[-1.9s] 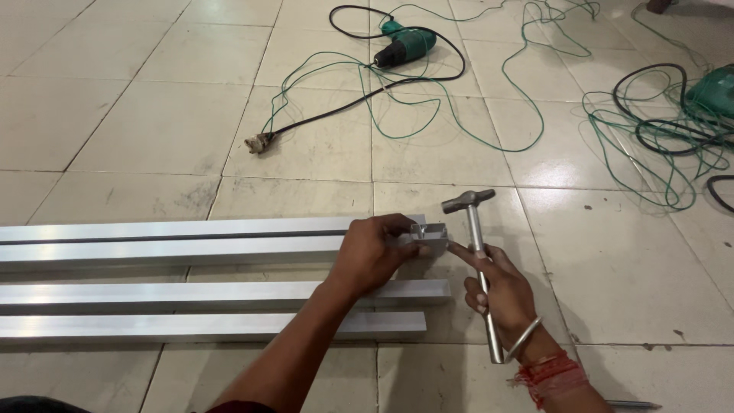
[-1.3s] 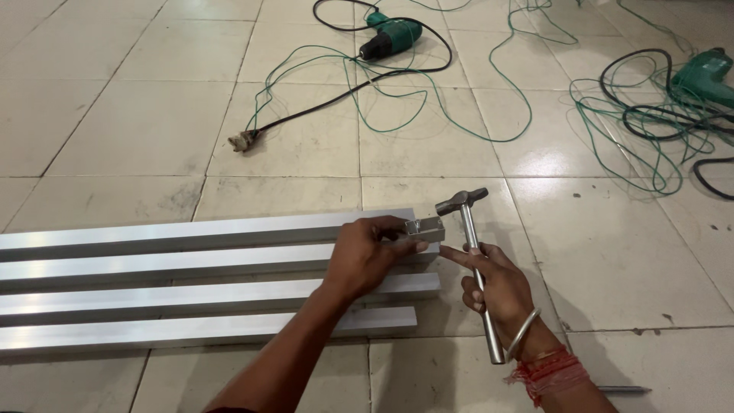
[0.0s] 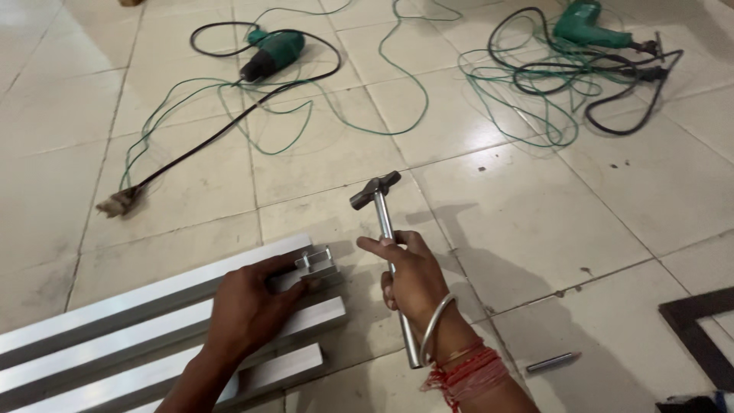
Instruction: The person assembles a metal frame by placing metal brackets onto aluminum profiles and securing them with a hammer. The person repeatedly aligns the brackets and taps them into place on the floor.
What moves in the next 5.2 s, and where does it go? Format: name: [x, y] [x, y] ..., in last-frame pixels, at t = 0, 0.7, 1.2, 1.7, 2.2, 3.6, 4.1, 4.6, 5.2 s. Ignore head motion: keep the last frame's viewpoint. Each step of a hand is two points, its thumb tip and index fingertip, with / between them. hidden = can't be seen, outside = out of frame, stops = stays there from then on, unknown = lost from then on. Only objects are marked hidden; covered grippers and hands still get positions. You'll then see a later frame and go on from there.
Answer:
steel-handled hammer: [387, 227] [385, 229] [382, 228] [382, 229] [383, 215] [403, 211] [425, 209] [432, 221] [400, 243]
small metal bracket with pins: [315, 263] [313, 265] [310, 265] [312, 265] [327, 263] [349, 256] [349, 255] [310, 202] [299, 231]
left hand: [315, 282]/[294, 261] [310, 283]/[289, 265] [307, 284]/[287, 267] [312, 285]/[288, 265] [317, 284]/[306, 258] [338, 275]/[329, 255] [338, 274]/[329, 254] [310, 224]/[305, 222] [292, 246]/[281, 229]
right hand: [380, 246]/[371, 243] [383, 239]/[379, 246] [380, 239]/[376, 244] [376, 239]/[369, 242] [380, 228]/[378, 228] [424, 256]/[422, 205] [438, 250]/[442, 219] [437, 238]/[424, 243] [405, 252]/[394, 261]

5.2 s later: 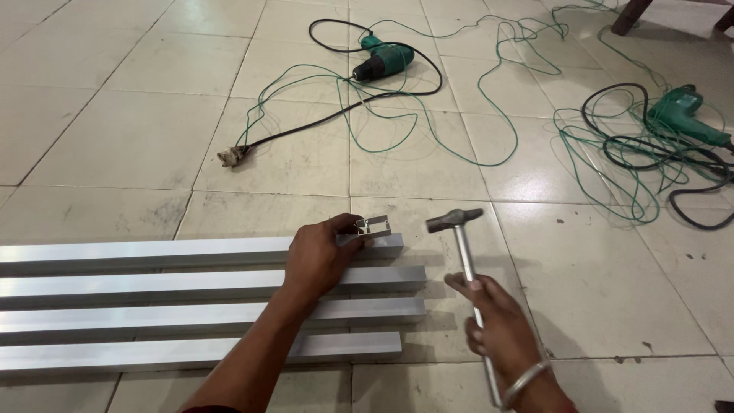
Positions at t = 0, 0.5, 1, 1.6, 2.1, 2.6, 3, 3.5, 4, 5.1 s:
steel-handled hammer: [468, 266] [451, 288] [457, 283] [456, 281] [456, 281] [456, 276] [457, 271] [450, 269] stops
small metal bracket with pins: [374, 227] [375, 229] [384, 228] [385, 229] [384, 236] [380, 249] [375, 248] stops
long aluminum profile: [212, 283] [210, 310] stops
long aluminum profile: [212, 315] [210, 331] stops
left hand: [365, 239]/[357, 220] [366, 243]/[360, 224] [377, 240]/[368, 227] [377, 242]/[370, 228] [370, 254]/[366, 234] [363, 265]/[364, 243] [361, 266]/[354, 244] stops
right hand: [473, 276]/[455, 282] [457, 296]/[445, 309] [460, 288]/[448, 302] [462, 291]/[450, 303] [460, 291]/[449, 301] [459, 285]/[447, 295] [457, 293]/[442, 291] [456, 286]/[441, 290] [455, 283]/[440, 289] [452, 278]/[435, 288]

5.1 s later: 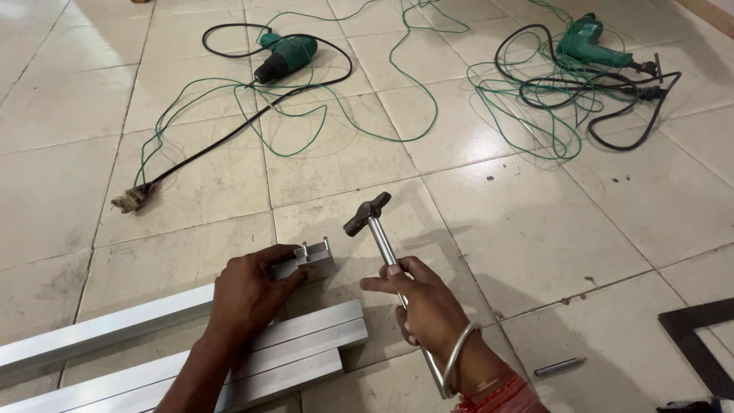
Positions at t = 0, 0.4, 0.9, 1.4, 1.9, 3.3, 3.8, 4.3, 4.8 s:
steel-handled hammer: [388, 255] [370, 256] [281, 252] hidden hidden [391, 243] [480, 270] [391, 317] [391, 317]
small metal bracket with pins: [314, 255] [315, 254] [317, 255] [320, 255] [319, 254] [420, 264] [475, 286] [481, 288] [489, 292]
long aluminum profile: [181, 360] [181, 360] [181, 360] [181, 360] [181, 360] [181, 360] [181, 360] [181, 360] [145, 343]
left hand: [307, 274]/[295, 253] [307, 272]/[295, 254] [311, 274]/[298, 253] [323, 272]/[317, 253] [326, 269]/[319, 251] [404, 274]/[391, 253] [242, 386]/[240, 328] [262, 319]/[261, 267] [272, 304]/[248, 280]
right hand: [394, 265]/[382, 279] [392, 271]/[383, 281] [380, 267]/[382, 263] [368, 278]/[372, 248] [376, 266]/[380, 230] [444, 261]/[472, 255] [487, 281]/[499, 268] [432, 270]/[426, 247] [386, 281]/[387, 248]

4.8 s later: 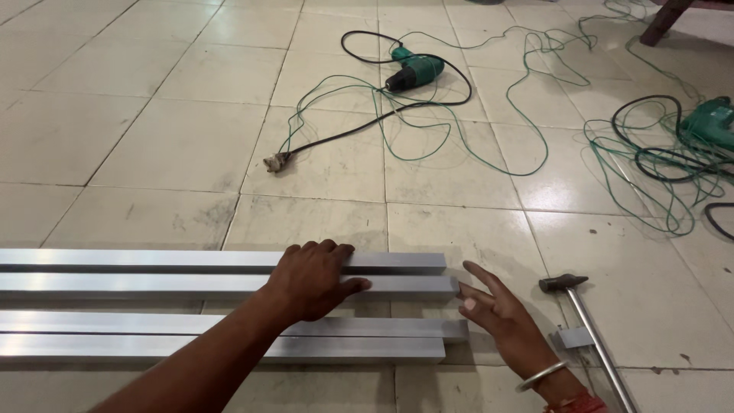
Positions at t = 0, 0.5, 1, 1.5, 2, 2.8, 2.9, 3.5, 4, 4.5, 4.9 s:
long aluminum profile: [222, 259] [222, 259] [222, 259] [226, 259] [226, 263] [247, 253] [248, 255] [249, 265] [246, 246] stops
long aluminum profile: [227, 285] [229, 280] [229, 275] [229, 278] [237, 297] [237, 297] [237, 297] [237, 297] [237, 297] [237, 297] [249, 293]
left hand: [363, 285]/[342, 258] [339, 295]/[330, 264] [345, 289]/[325, 264] [361, 273]/[333, 264] [343, 274]/[335, 258] [365, 295]/[347, 239] [365, 293]/[348, 241] [370, 278]/[360, 268] [341, 249]/[347, 241] [389, 311]/[383, 288] [382, 305]/[371, 293]
right hand: [468, 297]/[469, 268] [467, 297]/[471, 263] [470, 295]/[472, 262] [462, 298]/[460, 266] [473, 287]/[467, 276] [461, 301]/[467, 256] [466, 297]/[467, 265] [474, 295]/[469, 278] [467, 302]/[465, 261] [456, 305]/[450, 295] [460, 300]/[454, 289]

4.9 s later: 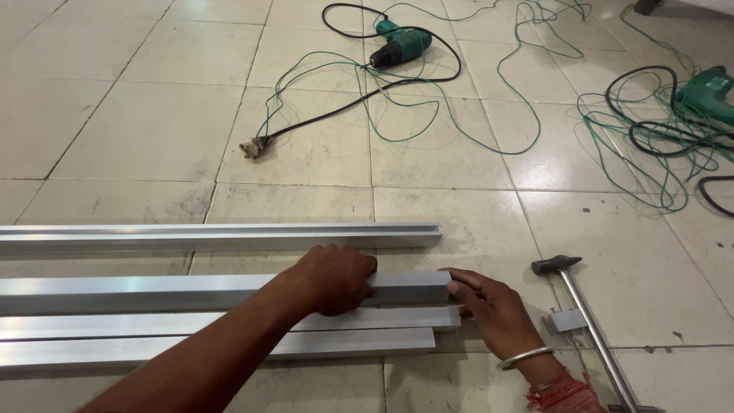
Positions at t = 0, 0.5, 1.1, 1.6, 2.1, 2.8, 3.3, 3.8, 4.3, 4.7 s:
long aluminum profile: [225, 290] [226, 280] [230, 269] [228, 273] [231, 272] [225, 256] [219, 248] stops
long aluminum profile: [201, 322] [201, 322] [201, 322] [201, 322] [201, 322] [201, 322] [201, 322] [221, 317] [227, 285] [235, 282]
left hand: [372, 293]/[360, 280] [379, 270]/[362, 267] [386, 239]/[352, 276] [394, 297]/[373, 259] [399, 270]/[381, 265] [366, 271]/[371, 248] [355, 248]/[369, 234] [404, 316]/[393, 293] [389, 293]/[380, 268] [391, 274]/[379, 257]
right hand: [452, 284]/[445, 273] [456, 283]/[454, 262] [459, 282]/[453, 246] [452, 281]/[449, 257] [459, 272]/[446, 276] [452, 276]/[449, 267] [448, 290]/[442, 267] [445, 325]/[432, 301] [457, 286]/[457, 260] [451, 292]/[469, 233]

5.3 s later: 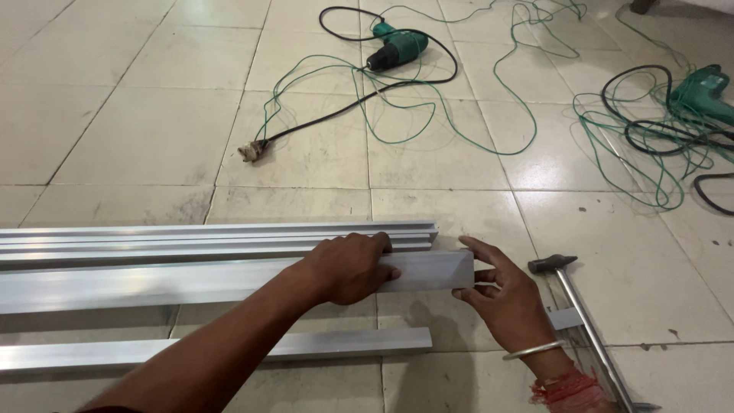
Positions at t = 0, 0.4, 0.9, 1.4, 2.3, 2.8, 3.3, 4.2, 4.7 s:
long aluminum profile: [236, 281] [242, 277] [244, 279] [243, 274] [236, 269] [228, 267] stops
long aluminum profile: [281, 345] [281, 345] [281, 345] [281, 345] [281, 345] [281, 345] [281, 345] [242, 309] [241, 306]
left hand: [395, 272]/[378, 255] [388, 307]/[383, 247] [387, 297]/[384, 252] [393, 272]/[376, 268] [367, 278]/[371, 257] [359, 265]/[372, 226] [389, 292]/[388, 262] [396, 335]/[399, 278] [406, 320]/[397, 279]
right hand: [454, 294]/[462, 236] [456, 291]/[462, 241] [448, 291]/[456, 248] [457, 279]/[459, 254] [456, 287]/[449, 264] [457, 293]/[450, 253] [421, 365]/[418, 315] [454, 274]/[446, 280] [459, 275]/[453, 300]

